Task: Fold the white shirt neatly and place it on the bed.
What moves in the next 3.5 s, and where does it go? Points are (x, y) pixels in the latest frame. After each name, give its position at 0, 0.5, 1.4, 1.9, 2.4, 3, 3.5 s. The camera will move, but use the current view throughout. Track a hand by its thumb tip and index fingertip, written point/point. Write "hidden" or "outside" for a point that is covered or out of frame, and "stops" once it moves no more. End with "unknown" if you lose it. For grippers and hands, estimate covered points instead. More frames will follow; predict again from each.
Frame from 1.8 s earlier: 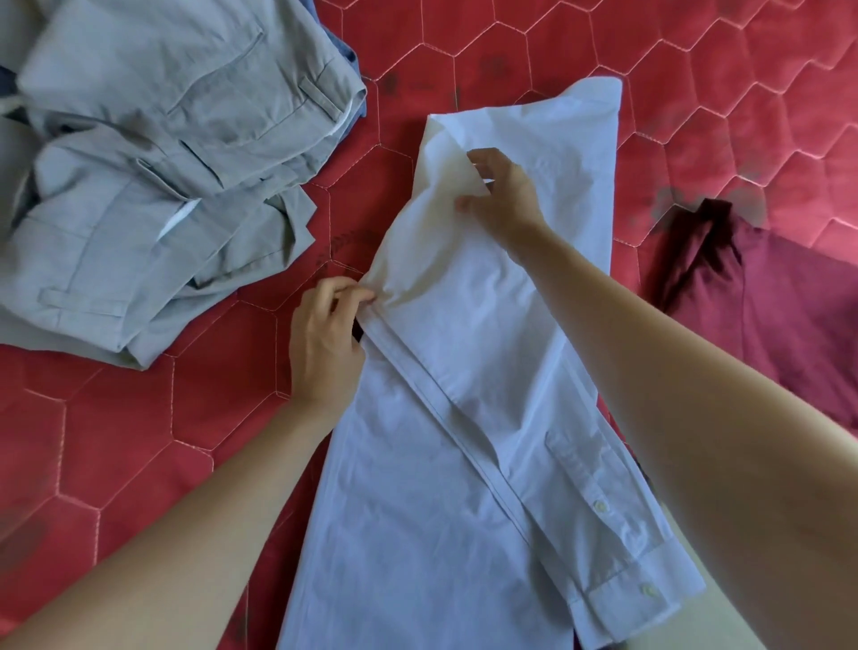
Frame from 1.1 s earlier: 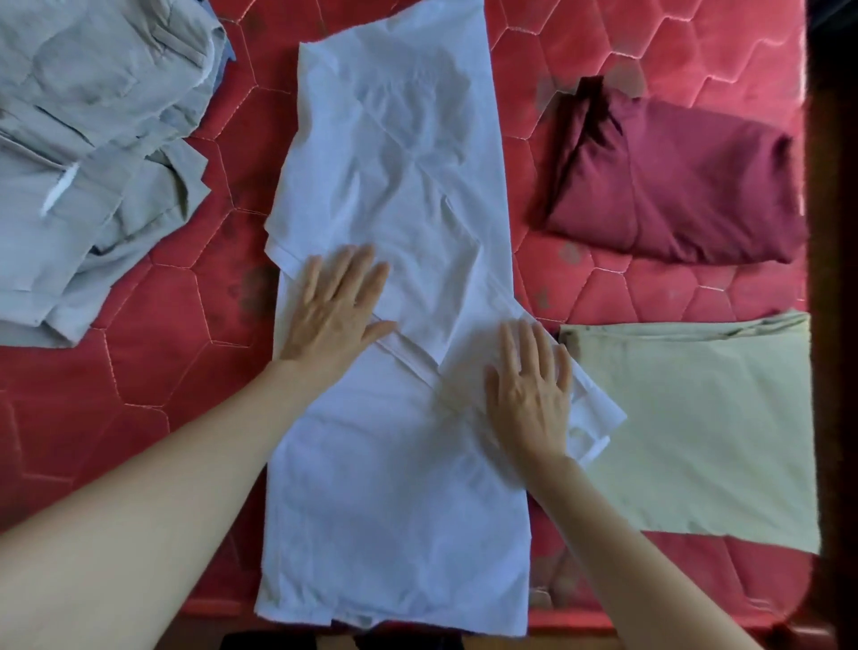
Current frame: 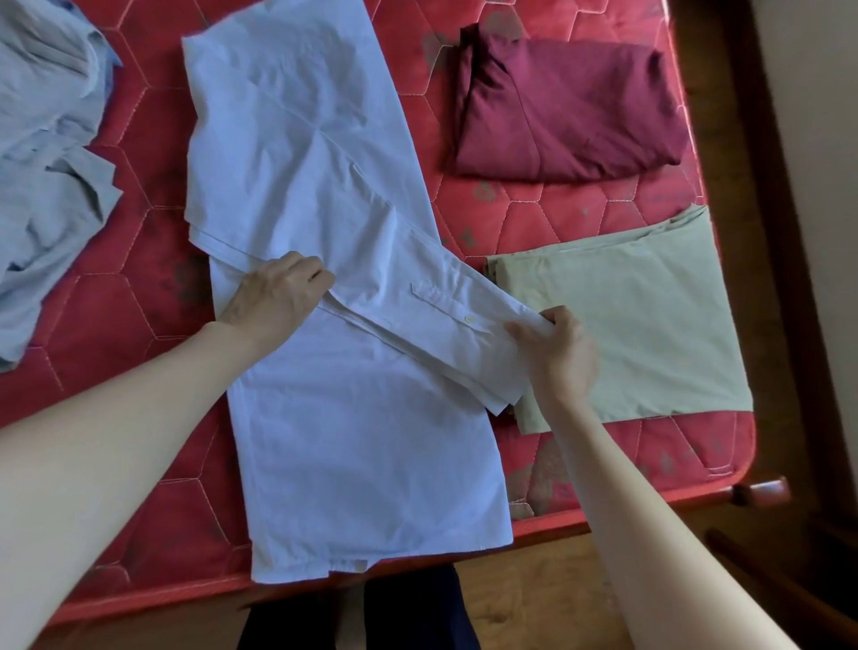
white shirt: (349, 295) (345, 290) (352, 286) (341, 291) (344, 295) (339, 271) (326, 274)
left hand: (280, 287)/(308, 289) (302, 298)/(308, 290) (341, 268)/(335, 223) (422, 259)/(405, 248) (423, 259)/(421, 251) (417, 270)/(426, 227) (416, 282)/(427, 247)
right hand: (512, 319)/(534, 328) (515, 338)/(528, 333) (562, 296)/(579, 279) (329, 418)/(345, 386) (423, 353)/(435, 371) (443, 353)/(465, 337) (424, 329)/(451, 294)

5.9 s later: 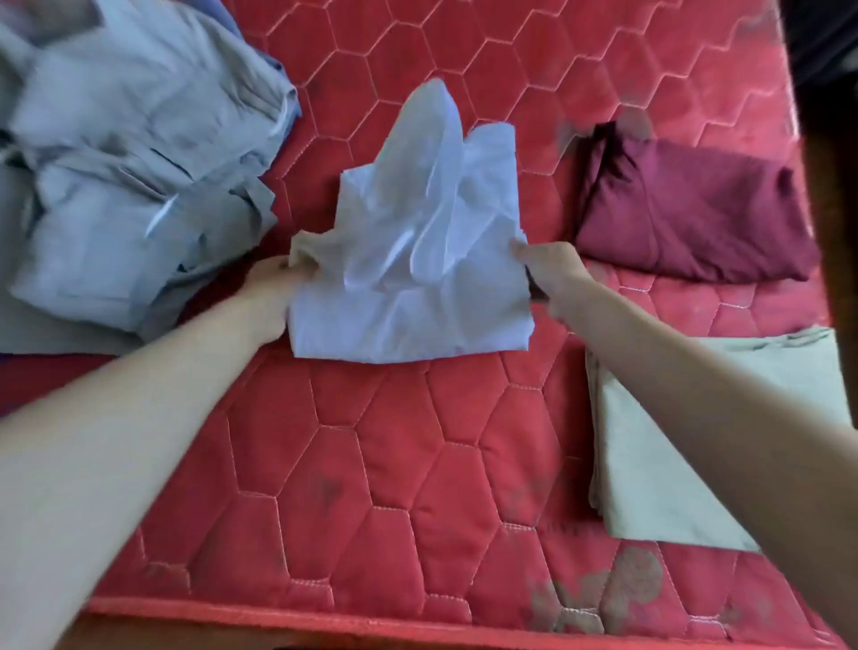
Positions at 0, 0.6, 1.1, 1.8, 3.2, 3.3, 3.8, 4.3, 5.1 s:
white shirt: (413, 255) (405, 321) (401, 382) (398, 380) (415, 375) (414, 372) (411, 358) (411, 365) (412, 382)
left hand: (323, 260)/(327, 267) (335, 425)/(329, 406) (305, 421)/(284, 403) (287, 322)/(274, 346) (323, 254)/(315, 266) (319, 254)/(298, 234) (345, 439)/(336, 389) (303, 506)/(275, 483) (272, 538)/(264, 535)
right hand: (505, 251)/(513, 265) (503, 421)/(526, 444) (510, 444)/(524, 431) (502, 324)/(512, 327) (513, 279)/(526, 269) (520, 275)/(539, 257) (413, 449)/(421, 400) (514, 508)/(546, 487) (544, 541)/(547, 545)

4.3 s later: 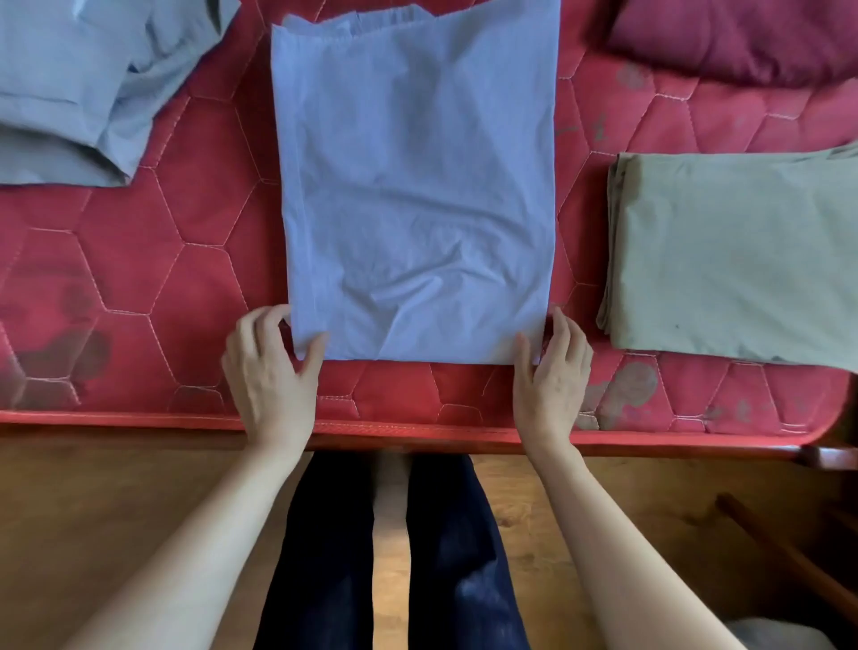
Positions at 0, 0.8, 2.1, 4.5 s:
white shirt: (418, 188) (421, 206) (419, 209) (417, 176)
left hand: (320, 333)/(289, 312) (293, 362)/(286, 361) (380, 213)/(377, 160) (315, 220)/(328, 223)
right hand: (524, 332)/(556, 313) (551, 360)/(554, 364) (434, 210)/(437, 162) (516, 206)/(512, 211)

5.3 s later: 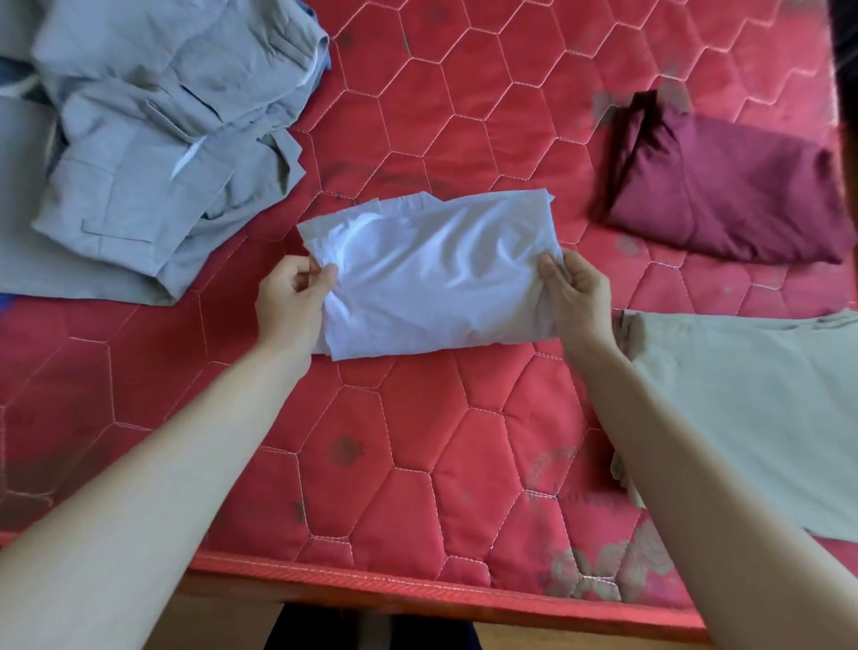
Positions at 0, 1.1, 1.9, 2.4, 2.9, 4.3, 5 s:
white shirt: (436, 275) (416, 357) stops
left hand: (333, 268)/(328, 274) (316, 319)/(310, 329) (358, 323)/(354, 284) (290, 375)/(289, 372) (320, 416)/(314, 429) (360, 344)/(348, 296) (337, 324)/(317, 278)
right hand: (542, 261)/(544, 283) (498, 304)/(509, 334) (459, 310)/(475, 272) (487, 350)/(503, 308) (297, 304)/(294, 278) (431, 348)/(438, 304) (446, 323)/(457, 284)

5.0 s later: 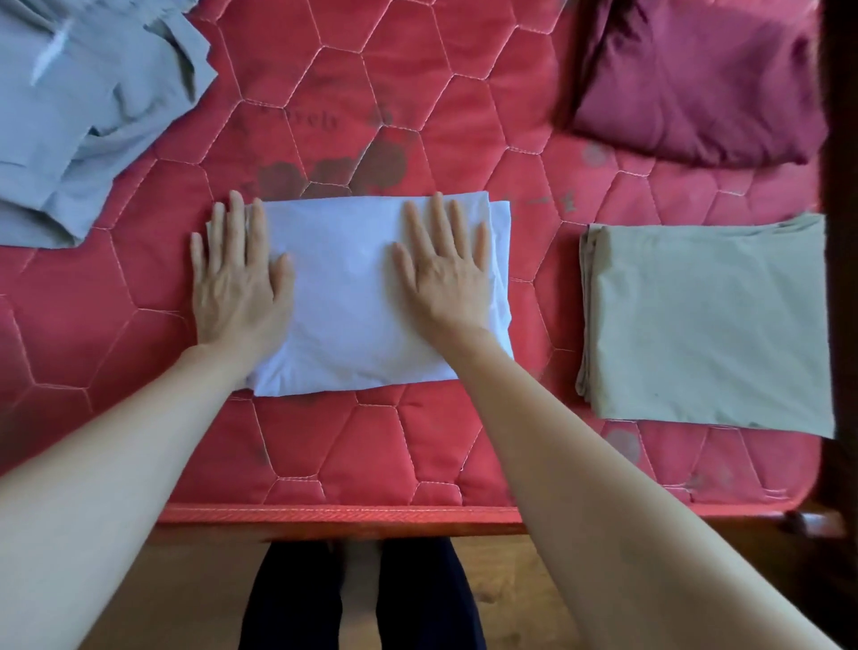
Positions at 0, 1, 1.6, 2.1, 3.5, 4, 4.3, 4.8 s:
white shirt: (369, 292) (378, 294) (377, 295) (379, 295) (534, 333) (788, 328) (761, 271) outside
left hand: (281, 257)/(250, 206) (352, 210)/(333, 210) (319, 267)/(312, 216) (280, 271)/(251, 220) (409, 267)/(404, 188) (715, 284)/(713, 223) (699, 216)/(681, 169) outside
right hand: (402, 250)/(412, 206) (509, 284)/(504, 295) (398, 247)/(410, 201) (461, 286)/(494, 243) (644, 328)/(689, 264) outside unknown

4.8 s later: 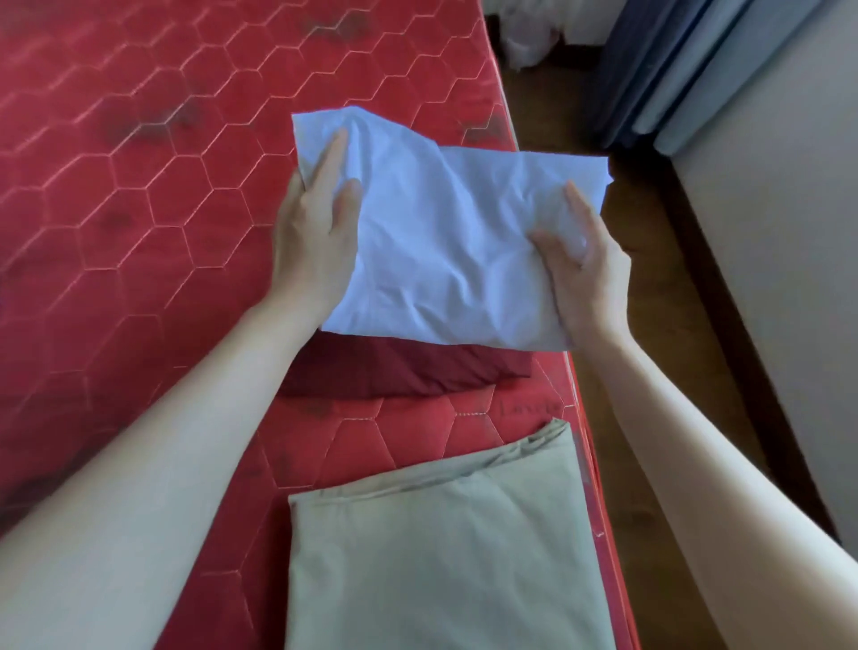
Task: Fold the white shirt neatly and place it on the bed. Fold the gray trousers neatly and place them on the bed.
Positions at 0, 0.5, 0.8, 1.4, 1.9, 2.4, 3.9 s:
white shirt: (449, 241) (415, 309) (405, 318) stops
left hand: (345, 185)/(341, 131) (338, 282)/(332, 251) (339, 292)/(332, 258) (380, 314)/(365, 279) (230, 373)/(222, 342) outside outside
right hand: (538, 233)/(568, 186) (473, 288)/(489, 255) (467, 299)/(483, 272) (444, 301)/(472, 272) (362, 328)/(367, 309) outside/(34, 561) outside

